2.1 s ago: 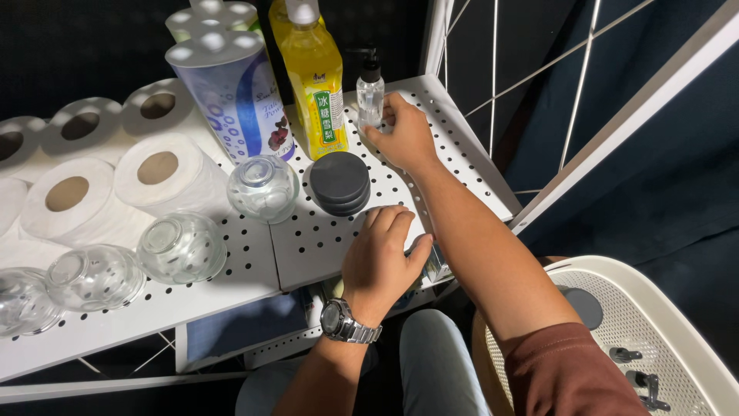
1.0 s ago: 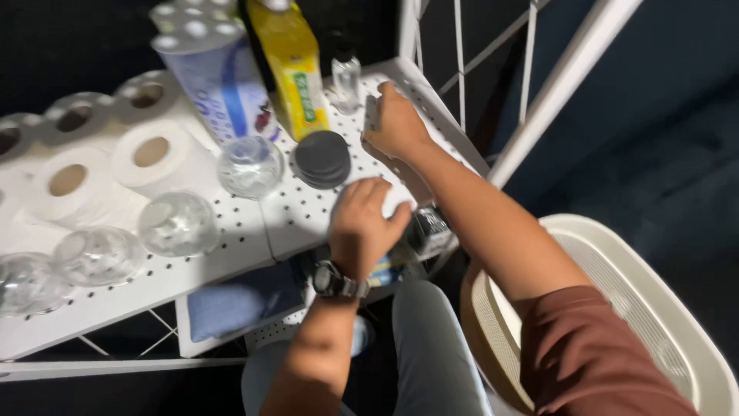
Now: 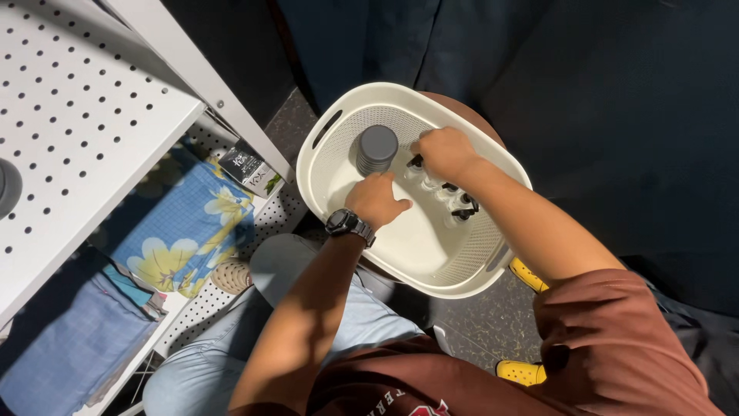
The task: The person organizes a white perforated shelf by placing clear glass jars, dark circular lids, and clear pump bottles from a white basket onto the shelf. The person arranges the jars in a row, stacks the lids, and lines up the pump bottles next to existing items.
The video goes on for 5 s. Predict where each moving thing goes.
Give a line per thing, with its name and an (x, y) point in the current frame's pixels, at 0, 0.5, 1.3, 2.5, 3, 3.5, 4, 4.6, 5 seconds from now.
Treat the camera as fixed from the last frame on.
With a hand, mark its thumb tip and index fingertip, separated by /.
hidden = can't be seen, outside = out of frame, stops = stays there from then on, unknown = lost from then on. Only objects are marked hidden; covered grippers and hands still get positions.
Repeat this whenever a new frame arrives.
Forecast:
clear pump bottle: (413, 171) (351, 157) outside outside outside outside outside outside outside
left hand: (407, 200)/(390, 182) (375, 187)/(348, 147) (88, 120)/outside (82, 145)/outside (84, 145)/outside (87, 145)/outside (87, 143)/outside (142, 153)/(56, 78) (362, 197)/(360, 153)
right hand: (428, 163)/(419, 157) (350, 135)/(329, 85) outside outside outside outside outside (199, 175)/(185, 153) (442, 160)/(431, 153)

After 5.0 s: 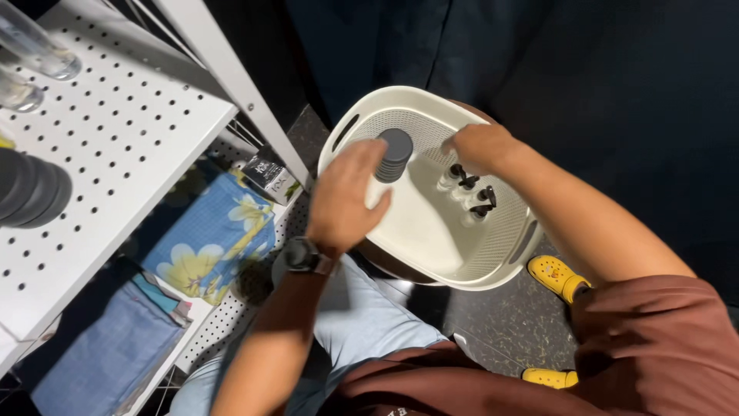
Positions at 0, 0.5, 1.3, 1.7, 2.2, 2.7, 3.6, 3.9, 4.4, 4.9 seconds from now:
clear pump bottle: (450, 178) (440, 178) (172, 120) (75, 50) (75, 10) outside outside (65, 2) stops
left hand: (390, 187)/(388, 142) (422, 211)/(411, 180) (208, 160)/(169, 136) (174, 137)/(78, 87) (167, 135)/(86, 91) (162, 135)/(83, 90) (161, 138)/(88, 91) (165, 135)/(89, 90) (196, 154)/(138, 112) (417, 190)/(407, 170)
right hand: (461, 154)/(449, 149) (448, 167)/(446, 167) (143, 163)/(122, 100) (66, 86)/(73, 48) (83, 54)/(98, 23) (82, 41)/(90, 16) (81, 39)/(95, 18) (92, 55)/(106, 17) (249, 185)/(226, 158) (457, 190)/(460, 177)

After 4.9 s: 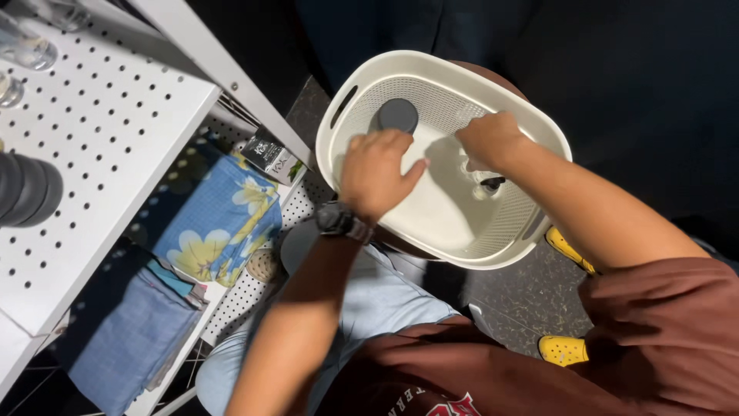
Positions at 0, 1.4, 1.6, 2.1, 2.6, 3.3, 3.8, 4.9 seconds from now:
clear pump bottle: (471, 164) (32, 80) (7, 72) outside stops
left hand: (424, 165)/(412, 143) (108, 146)/outside (108, 139)/outside (98, 146)/outside (89, 146)/outside (92, 149)/outside (98, 151)/outside (101, 151)/outside
right hand: (469, 161)/(472, 147) (13, 113)/outside (13, 101)/outside outside (23, 113)/outside outside (5, 124)/(8, 88) (9, 125)/(16, 95)

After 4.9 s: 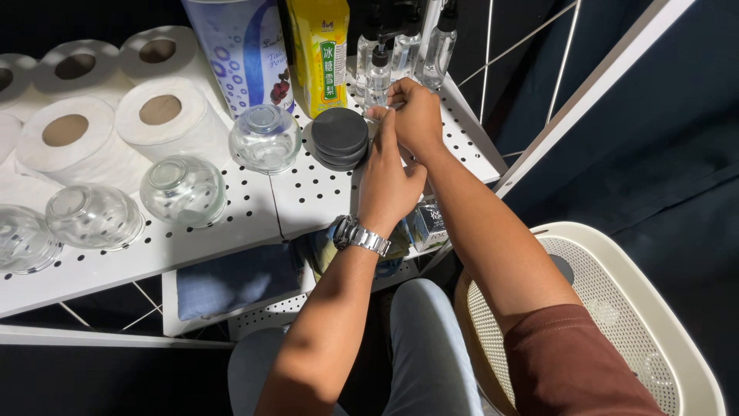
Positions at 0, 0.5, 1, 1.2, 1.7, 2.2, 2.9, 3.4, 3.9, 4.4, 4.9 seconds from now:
clear pump bottle: hidden hidden (614, 368) (610, 380) (620, 361) (524, 231) (421, 82) (410, 77) (408, 74) (407, 73) (406, 84)
left hand: (416, 166)/(389, 110) (449, 180)/(446, 137) (601, 360)/(614, 326) (587, 391)/(587, 363) (618, 381)/(614, 335) (544, 242)/(535, 213) (413, 130)/(403, 72) (410, 133)/(402, 85) (410, 133)/(403, 86) (407, 131)/(403, 87) (413, 127)/(403, 124)
right hand: (367, 112)/(389, 102) (495, 227)/(509, 221) (628, 386)/(623, 355) (621, 397)/(615, 377) (646, 360)/(639, 358) (525, 253)/(549, 226) (418, 86)/(431, 71) (409, 97)/(417, 83) (404, 99)/(415, 83) (404, 98)/(411, 87) (424, 125)/(435, 108)

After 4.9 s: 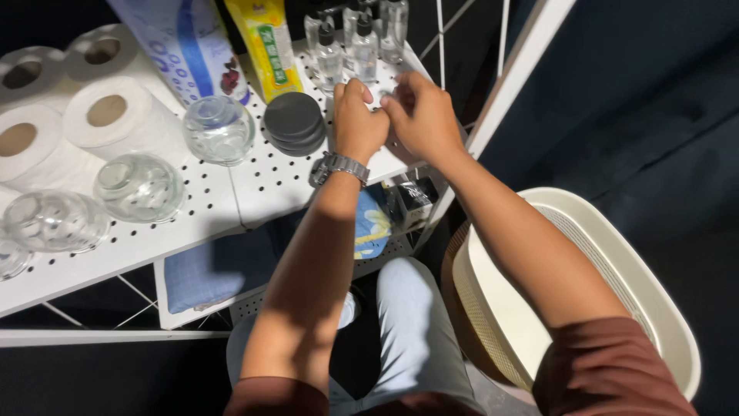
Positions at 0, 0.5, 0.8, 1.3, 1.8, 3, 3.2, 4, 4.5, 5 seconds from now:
clear pump bottle: (631, 352) (631, 352) (622, 342) (645, 332) (534, 204) (395, 48) stops
left hand: (378, 104)/(368, 102) (543, 188)/(546, 167) (596, 328)/(616, 274) (590, 350)/(604, 292) (511, 211)/(492, 183) (402, 131)/(393, 74) (401, 132)/(392, 75) (398, 125)/(382, 77) (397, 128)/(396, 82) (397, 126)/(383, 79)
right hand: (384, 100)/(395, 81) (608, 320)/(620, 291) (610, 331)/(625, 314) (634, 320)/(633, 307) (480, 223)/(503, 188) (404, 78)/(405, 62) (404, 74)/(407, 64) (402, 75)/(415, 59) (407, 79)/(413, 59) (391, 88)/(400, 89)

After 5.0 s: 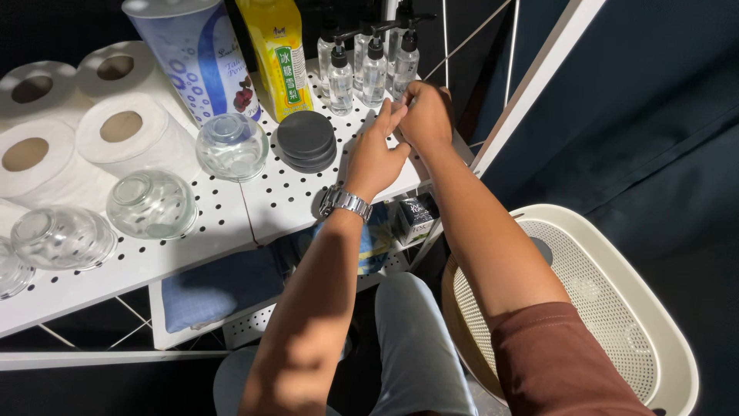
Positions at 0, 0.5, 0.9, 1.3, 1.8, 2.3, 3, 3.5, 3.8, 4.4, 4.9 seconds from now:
stack of dark round lids: (542, 251) (542, 251) (542, 251) (542, 251) (542, 251) (542, 251) (542, 251) (542, 251) (542, 251) (534, 252) (542, 266)
left hand: (402, 144)/(388, 98) (402, 146)/(388, 98) (402, 147)/(387, 100) (402, 148)/(389, 101) (400, 150)/(389, 99) (405, 149)/(390, 96) (404, 150)/(397, 101) (405, 152)/(412, 125) (424, 149)/(432, 143) (546, 288)/(544, 282) (519, 277)/(520, 270)
right hand: (394, 107)/(403, 108) (396, 104)/(396, 101) (398, 104)/(394, 99) (392, 103)/(392, 94) (393, 101)/(390, 93) (394, 107)/(393, 98) (411, 125)/(416, 117) (466, 275)/(437, 210) (559, 275)/(551, 241) (519, 268)/(549, 248) (533, 295)/(551, 250)

